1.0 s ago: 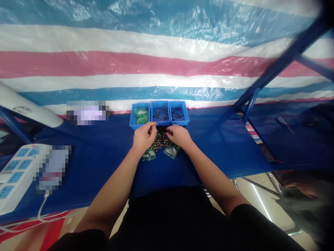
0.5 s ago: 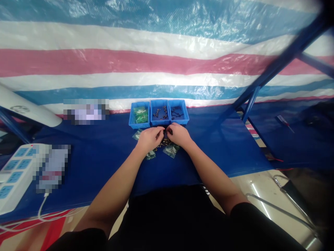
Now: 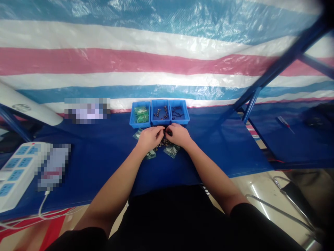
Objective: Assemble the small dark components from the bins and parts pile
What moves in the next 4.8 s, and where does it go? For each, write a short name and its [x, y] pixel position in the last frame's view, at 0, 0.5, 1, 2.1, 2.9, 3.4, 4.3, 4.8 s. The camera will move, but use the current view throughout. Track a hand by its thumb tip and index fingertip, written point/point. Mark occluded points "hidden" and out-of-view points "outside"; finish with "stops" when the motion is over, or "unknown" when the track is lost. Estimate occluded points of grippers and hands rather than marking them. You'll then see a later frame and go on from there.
right hand: [167, 133]/[168, 132] [166, 130]/[167, 130] [166, 126]/[166, 125] [166, 127]/[167, 125] [164, 129]/[164, 126] stops

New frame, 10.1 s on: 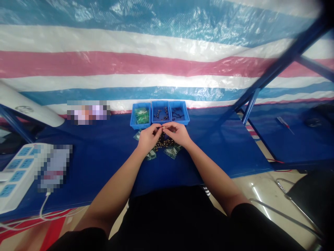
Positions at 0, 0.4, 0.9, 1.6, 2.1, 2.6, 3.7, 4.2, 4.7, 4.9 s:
right hand: [164, 130]/[162, 126] [164, 130]/[163, 126] [165, 129]/[163, 126] [165, 129]/[164, 125] [165, 129]/[164, 125] [166, 129]/[162, 126] [168, 132]/[168, 132] [172, 125]/[170, 124] [172, 131]/[171, 128] [174, 130]/[173, 128]

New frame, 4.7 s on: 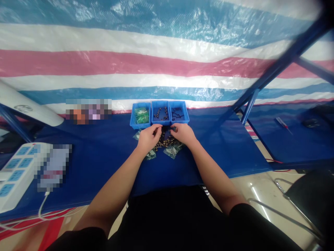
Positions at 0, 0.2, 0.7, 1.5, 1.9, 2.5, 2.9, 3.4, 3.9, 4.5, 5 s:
small black component: hidden hidden hidden [170, 130] [167, 127] stops
right hand: [172, 131]/[171, 128] [174, 130]/[173, 128] [172, 129]/[172, 129] [171, 130]/[171, 131] [168, 127]/[168, 127] [166, 127]/[165, 123] [166, 128]/[165, 127] stops

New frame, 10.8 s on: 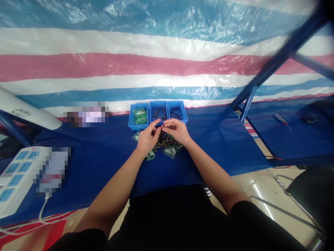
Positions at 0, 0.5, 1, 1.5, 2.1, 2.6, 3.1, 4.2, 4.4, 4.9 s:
small black component: [162, 126] [163, 126] [164, 125] [165, 124] [177, 116] hidden hidden hidden hidden hidden
left hand: [160, 129]/[161, 122] [161, 130]/[163, 124] [161, 130]/[162, 126] [159, 129]/[160, 125] [160, 129]/[160, 126] [160, 130]/[161, 127] [160, 130]/[162, 128] [160, 130]/[162, 128] [161, 130]/[162, 128] [164, 133]/[165, 129]
right hand: [163, 129]/[164, 123] [164, 129]/[164, 124] [164, 129]/[164, 125] [165, 127]/[164, 124] [178, 116]/[179, 115] [173, 131]/[175, 129] [174, 135]/[179, 133] [181, 133]/[182, 132] [183, 133]/[182, 133] [170, 133]/[169, 132]

